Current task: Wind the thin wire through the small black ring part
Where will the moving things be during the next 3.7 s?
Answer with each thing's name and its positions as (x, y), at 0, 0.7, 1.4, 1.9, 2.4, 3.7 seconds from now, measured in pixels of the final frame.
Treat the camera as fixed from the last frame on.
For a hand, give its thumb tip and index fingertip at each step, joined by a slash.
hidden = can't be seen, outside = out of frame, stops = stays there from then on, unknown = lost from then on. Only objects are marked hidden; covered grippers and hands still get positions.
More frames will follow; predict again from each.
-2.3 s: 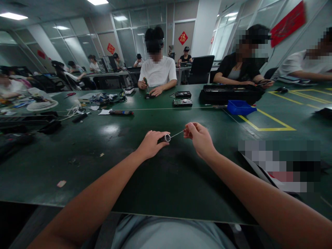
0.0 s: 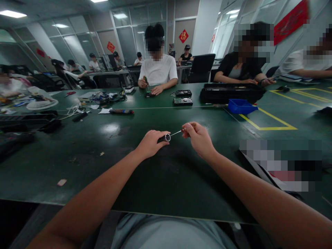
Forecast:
black cylindrical part with silver ring end: (165, 138) (165, 139) (165, 139) (164, 136) (165, 136) (157, 131)
left hand: (168, 143)/(171, 134) (167, 143)/(169, 134) (167, 143)/(170, 134) (166, 141)/(169, 132) (168, 141)/(170, 132) (164, 125)/(164, 129)

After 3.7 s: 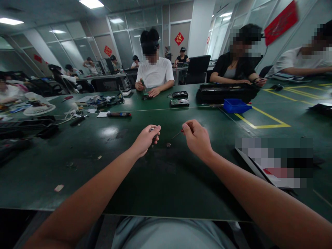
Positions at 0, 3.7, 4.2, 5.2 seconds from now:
black cylindrical part with silver ring end: (153, 133) (61, 131) (141, 126) (161, 139)
left hand: (159, 127)/(160, 131) (59, 124)/(56, 123) (141, 124)/(143, 116) (163, 143)/(166, 137)

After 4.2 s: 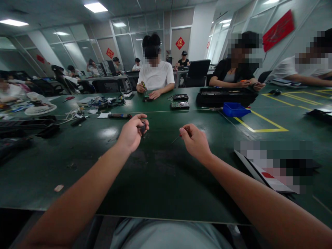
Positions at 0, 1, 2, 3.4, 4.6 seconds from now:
black cylindrical part with silver ring end: (143, 128) (162, 141) stops
left hand: (143, 126)/(145, 118) (164, 144)/(167, 139) (165, 143)/(168, 134) stops
right hand: (181, 129)/(181, 133) (180, 131)/(179, 133) (175, 133)/(183, 139) (178, 132)/(174, 134) (180, 130)/(176, 134)

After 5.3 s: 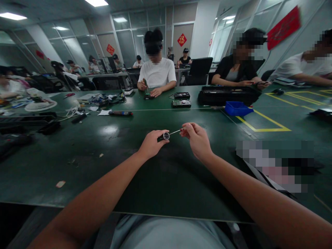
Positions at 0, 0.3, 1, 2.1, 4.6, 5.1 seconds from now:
left hand: (168, 141)/(170, 131) (169, 142)/(172, 133) (169, 145)/(172, 136) (171, 141)/(171, 138) unknown

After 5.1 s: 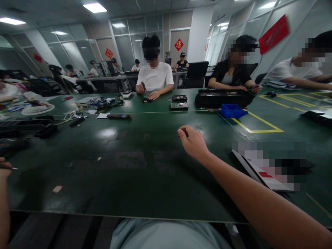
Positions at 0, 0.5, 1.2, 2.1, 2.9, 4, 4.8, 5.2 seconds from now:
right hand: (179, 130)/(178, 133) (180, 130)/(179, 133) (181, 130)/(179, 132) (180, 130)/(180, 134) (183, 130)/(180, 131) (181, 131)/(178, 133) (187, 124)/(184, 129) (182, 128)/(182, 132)

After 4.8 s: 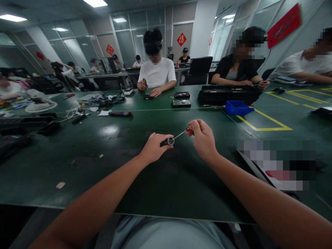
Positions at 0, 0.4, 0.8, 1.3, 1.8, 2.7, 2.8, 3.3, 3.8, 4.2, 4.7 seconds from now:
black cylindrical part with silver ring end: (168, 142) (167, 140) (165, 138) stops
left hand: (172, 146)/(174, 137) (172, 144)/(172, 135) (170, 143)/(171, 133) (169, 143)/(171, 134) (169, 142)/(169, 133) (168, 142)/(169, 133) (168, 142)/(169, 133) (168, 144)/(169, 135) (168, 143)/(169, 134) (167, 142)/(169, 132) (166, 144)/(169, 136)
right hand: (191, 121)/(188, 126) (186, 125)/(186, 130) (180, 130)/(183, 133) (182, 129)/(179, 132) (183, 127)/(181, 127) (185, 124)/(183, 127) (185, 124)/(183, 127) (181, 129)/(182, 133) (183, 129)/(179, 128) (186, 123)/(183, 127) (190, 120)/(187, 126)

